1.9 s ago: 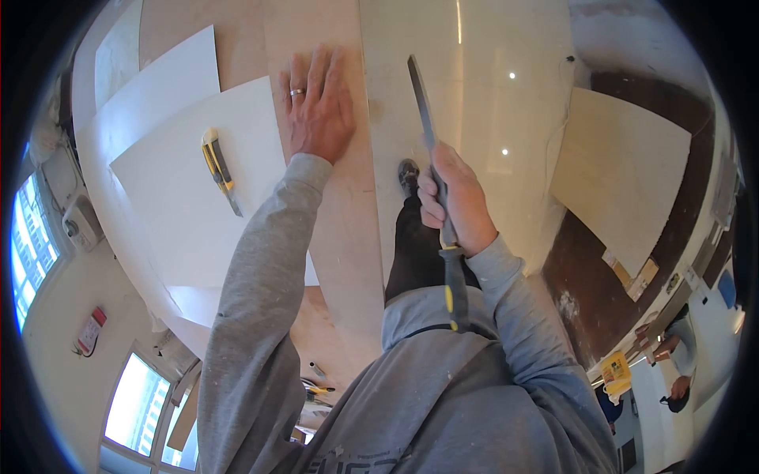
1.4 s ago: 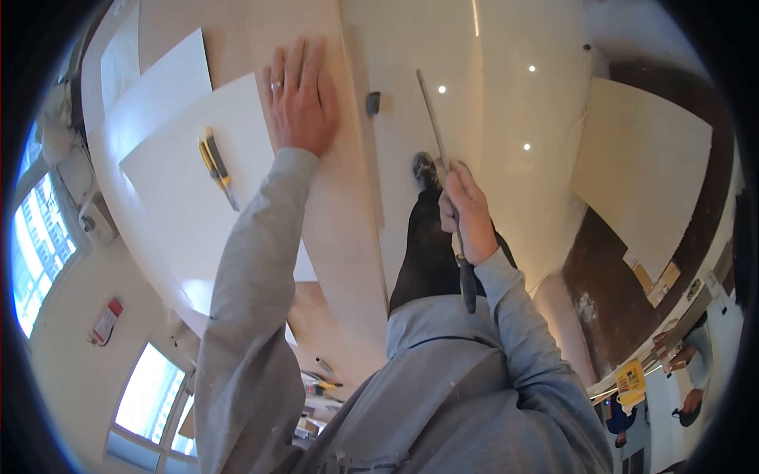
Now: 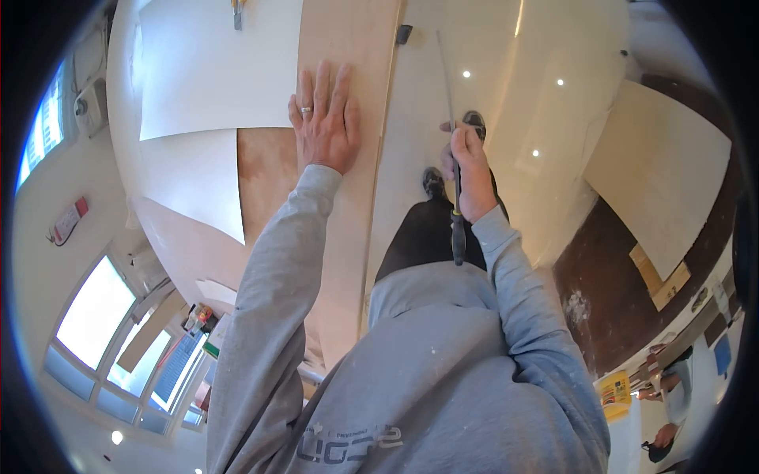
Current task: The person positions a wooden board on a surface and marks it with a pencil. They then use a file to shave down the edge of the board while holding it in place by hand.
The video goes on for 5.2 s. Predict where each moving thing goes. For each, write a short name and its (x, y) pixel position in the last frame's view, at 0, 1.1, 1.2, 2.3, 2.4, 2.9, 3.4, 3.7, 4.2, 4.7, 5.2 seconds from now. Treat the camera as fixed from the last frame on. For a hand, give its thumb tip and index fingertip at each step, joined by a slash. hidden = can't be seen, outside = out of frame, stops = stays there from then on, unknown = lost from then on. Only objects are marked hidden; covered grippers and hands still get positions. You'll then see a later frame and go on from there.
metal file with black and yellow handle: (455, 160) (369, 147) (369, 148) (425, 173) (430, 169) (413, 107) (449, 76) (509, 63) outside outside outside
left hand: (351, 103)/(347, 68) (342, 101)/(335, 70) (341, 98)/(334, 69) (355, 104)/(355, 71) (355, 103)/(355, 71) (355, 104)/(353, 71) (354, 107)/(352, 73) (353, 105)/(353, 72) (364, 110)/(353, 72) (379, 141)/(349, 87) (379, 141)/(355, 91)
right hand: (457, 128)/(442, 128) (390, 124)/(383, 136) (389, 123)/(383, 134) (430, 132)/(423, 117) (438, 118)/(435, 102) (425, 59)/(420, 43) (464, 19)/(448, 13) (526, 10)/(503, 10) outside outside outside

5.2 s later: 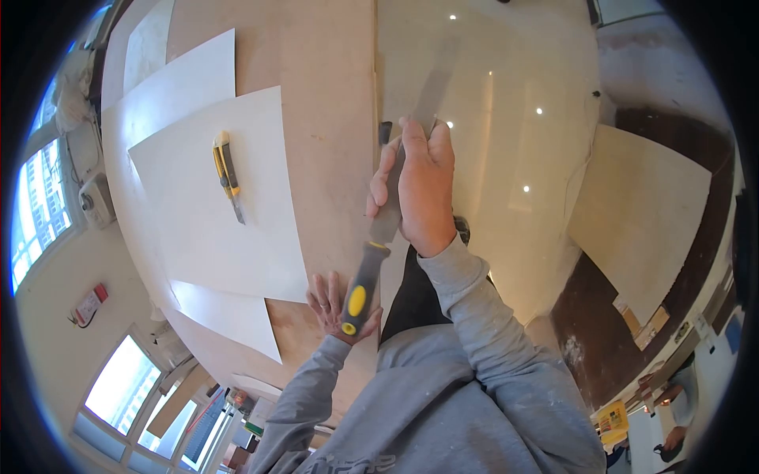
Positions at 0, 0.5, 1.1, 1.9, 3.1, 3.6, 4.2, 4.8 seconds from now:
metal file with black and yellow handle: (390, 199) (456, 226) (438, 240) (412, 230) (380, 236) (360, 247) (358, 238) (374, 268)
left hand: (378, 313)/(354, 279) (368, 309)/(351, 280) (366, 185)/(297, 138) (374, 185)/(329, 130) (373, 181)/(336, 133) (328, 141)/(311, 106) (330, 142)/(312, 106) unknown
right hand: (407, 119)/(404, 133) (459, 165)/(447, 149) (438, 171)/(430, 156) (403, 159)/(406, 136) (379, 151)/(394, 133) (350, 147)/(369, 120) (358, 134)/(357, 136) (356, 159)/(372, 145)

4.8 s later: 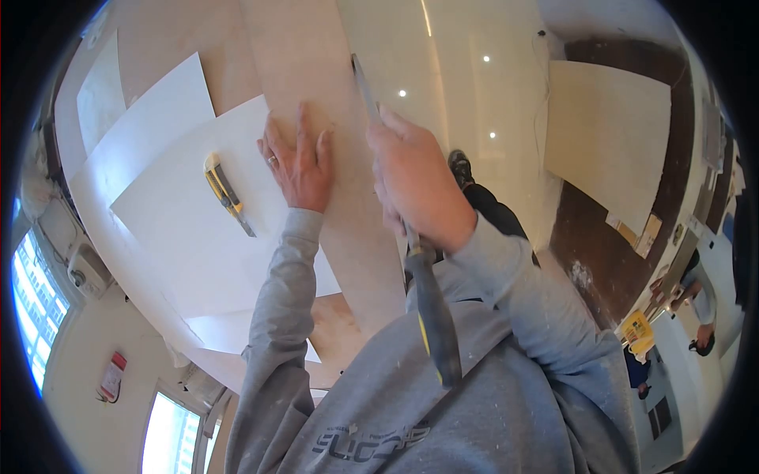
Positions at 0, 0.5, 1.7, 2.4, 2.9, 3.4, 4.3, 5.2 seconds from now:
metal file with black and yellow handle: (409, 231) (404, 242) (408, 233) (397, 234) (421, 250) (414, 254) (399, 238) (405, 245)
right hand: (374, 142)/(375, 127) (375, 139)/(380, 123) (376, 147)/(373, 134) (367, 144)/(370, 127) (383, 155)/(390, 139) (383, 166)/(384, 152) (375, 156)/(380, 138) (380, 166)/(385, 140)

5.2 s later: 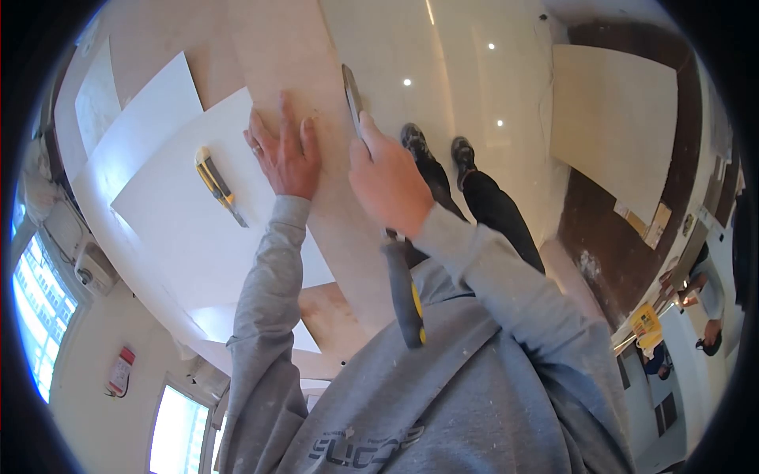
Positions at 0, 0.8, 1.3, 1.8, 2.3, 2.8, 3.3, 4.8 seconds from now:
metal file with black and yellow handle: (389, 231) (394, 231) (399, 249) (402, 238) (397, 236) (387, 206) (383, 195) (381, 218)
right hand: (359, 148)/(367, 123) (369, 155)/(377, 135) (373, 164)/(373, 144) (369, 151)/(356, 155) (354, 151)/(343, 152) (356, 148)/(355, 158) (346, 126)/(345, 135) (356, 149)/(359, 132)

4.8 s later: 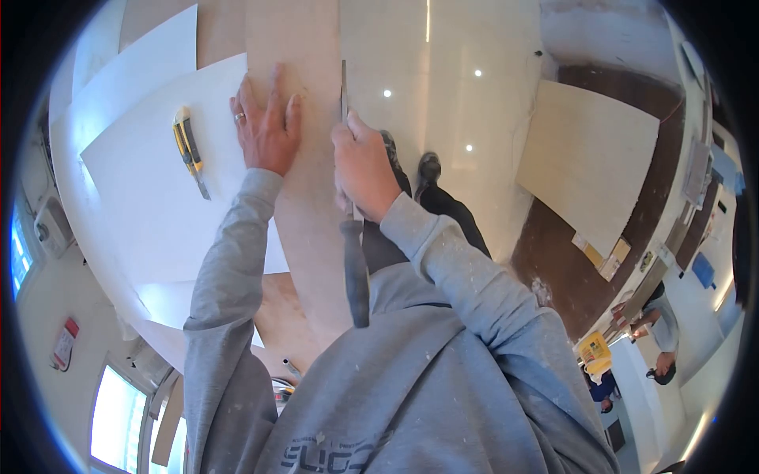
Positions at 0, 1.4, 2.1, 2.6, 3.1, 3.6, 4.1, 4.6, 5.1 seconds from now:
metal file with black and yellow handle: (350, 207) (375, 227) (369, 240) (359, 242) (367, 237) (350, 190) (373, 245) (397, 219) (385, 233)
left hand: (296, 99)/(284, 66) (313, 145)/(300, 111) stops
right hand: (340, 132)/(344, 119) (351, 156)/(339, 152) (349, 172)/(339, 158) (344, 179)/(336, 163) (346, 185)/(340, 170) (336, 129)/(335, 132) (365, 205)/(364, 177) (405, 202)/(386, 209) (380, 208)/(367, 198)

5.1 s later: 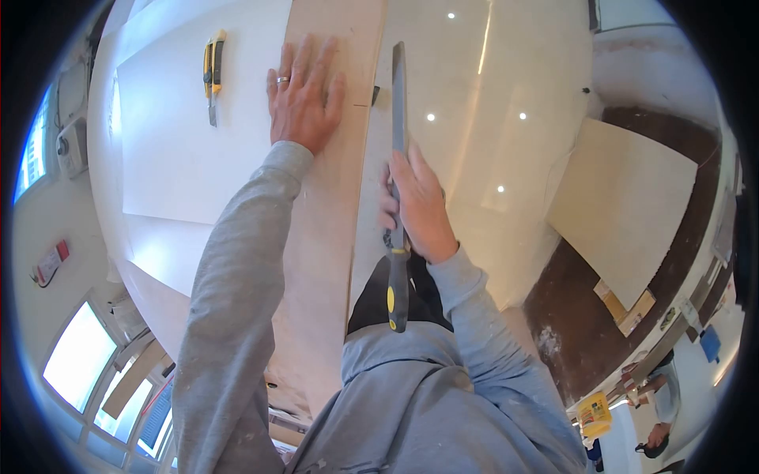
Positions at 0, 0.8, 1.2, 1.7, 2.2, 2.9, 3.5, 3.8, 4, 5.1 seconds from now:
metal file with black and yellow handle: (397, 190) (358, 185) (354, 190) (374, 196) (378, 220) (363, 209) (374, 249) (372, 221) (378, 275) (355, 247)
right hand: (397, 150)/(384, 145) (347, 115)/(359, 117) (346, 130)/(360, 130) (351, 146)/(357, 150) (342, 139)/(359, 131) (345, 155)/(358, 146) (339, 174)/(351, 169) (340, 165)/(352, 160) (338, 189)/(356, 183) (333, 183)/(349, 179)

